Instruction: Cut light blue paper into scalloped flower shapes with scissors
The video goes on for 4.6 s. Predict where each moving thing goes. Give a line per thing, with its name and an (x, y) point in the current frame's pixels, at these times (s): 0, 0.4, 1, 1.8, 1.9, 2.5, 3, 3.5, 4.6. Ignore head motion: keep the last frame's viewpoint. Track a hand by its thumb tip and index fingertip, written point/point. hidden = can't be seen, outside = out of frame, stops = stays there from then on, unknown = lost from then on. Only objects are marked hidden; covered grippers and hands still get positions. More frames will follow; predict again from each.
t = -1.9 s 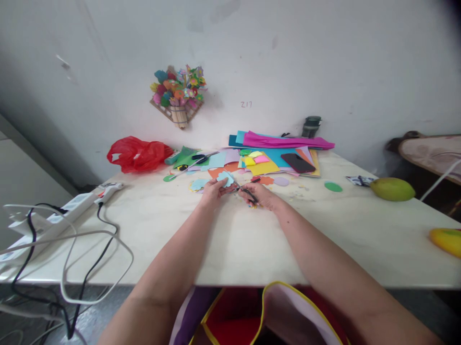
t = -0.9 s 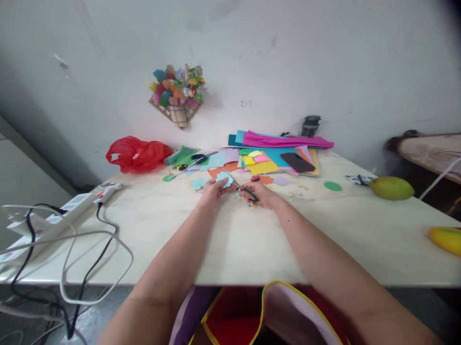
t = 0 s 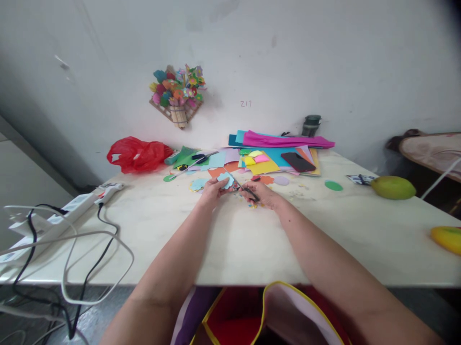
black-handled scissors: (242, 188) (242, 187) (243, 187) (244, 184) (244, 185) (250, 179) (252, 178) (253, 176) (250, 180)
light blue scalloped paper flower: (225, 180) (227, 181) (228, 182) (230, 182) (230, 182) (236, 190) stops
left hand: (230, 180)/(228, 179) (230, 182)/(230, 181) (232, 182)/(230, 185) (232, 181)/(230, 183) (232, 181)/(230, 183) (239, 191)/(233, 192) stops
right hand: (238, 194)/(240, 192) (239, 193)/(240, 193) (239, 193)/(240, 193) (238, 191)/(241, 190) (239, 190)/(242, 191) (244, 187)/(246, 178) (244, 183)/(247, 175) (245, 182)/(248, 175) (243, 186)/(246, 179)

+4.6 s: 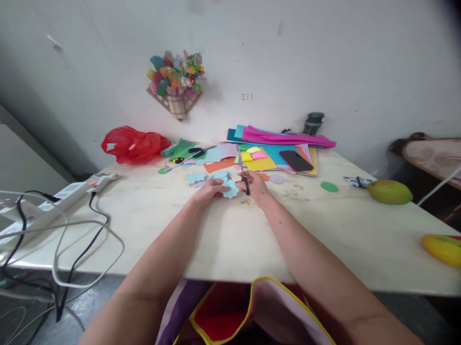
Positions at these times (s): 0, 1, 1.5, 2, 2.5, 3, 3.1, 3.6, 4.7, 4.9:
black-handled scissors: (243, 177) (239, 181) (238, 184) stops
light blue scalloped paper flower: (230, 189) (221, 178) stops
left hand: (231, 189)/(226, 190) (224, 179)/(225, 178) (221, 177)/(220, 175) stops
right hand: (236, 183)/(239, 176) (234, 183)/(236, 185) (234, 189)/(238, 192) (234, 192)/(237, 193) (231, 193)/(235, 192) stops

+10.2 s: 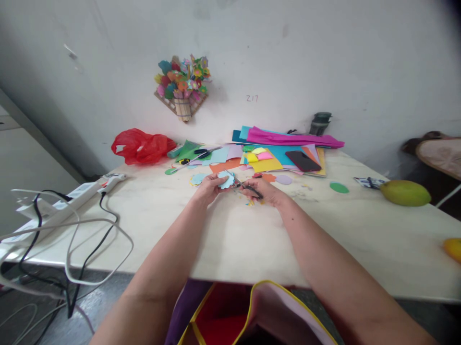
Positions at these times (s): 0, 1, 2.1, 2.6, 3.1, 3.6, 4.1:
black-handled scissors: (243, 186) (244, 185) (244, 185) (244, 185) (247, 181) (248, 176) (249, 176)
light blue scalloped paper flower: (227, 179) (230, 181) (230, 181) (230, 180) (230, 184) (235, 192) (234, 188)
left hand: (228, 178)/(227, 178) (231, 178)/(227, 181) (231, 179)/(229, 181) (229, 177)/(226, 180) (231, 180)/(226, 183) (238, 189)/(233, 188) (238, 189)/(234, 188)
right hand: (239, 195)/(241, 192) (239, 193)/(241, 191) (238, 194)/(240, 190) (238, 193)/(241, 191) (241, 188)/(243, 183) (243, 185)/(244, 177) (243, 184)/(246, 176)

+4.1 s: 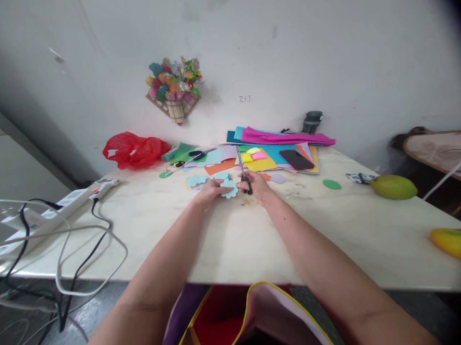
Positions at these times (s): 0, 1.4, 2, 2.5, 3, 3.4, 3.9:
black-handled scissors: (243, 176) (237, 185) stops
light blue scalloped paper flower: (229, 189) (216, 177) (219, 180) stops
left hand: (233, 190)/(229, 189) (223, 178)/(221, 176) (223, 181)/(224, 178) stops
right hand: (237, 185)/(240, 177) (234, 190)/(239, 194) (235, 192)/(238, 194) stops

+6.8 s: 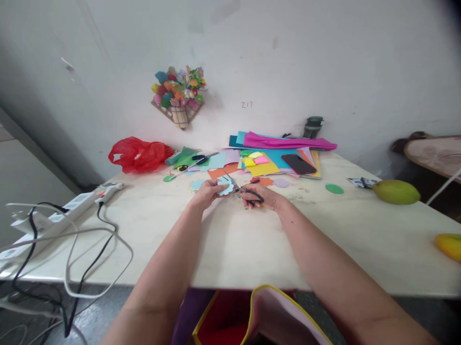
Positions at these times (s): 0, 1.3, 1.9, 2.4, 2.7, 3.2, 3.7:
right hand: (239, 195)/(241, 198) (236, 197)/(237, 196) (231, 197)/(236, 196) (229, 194)/(234, 195) stops

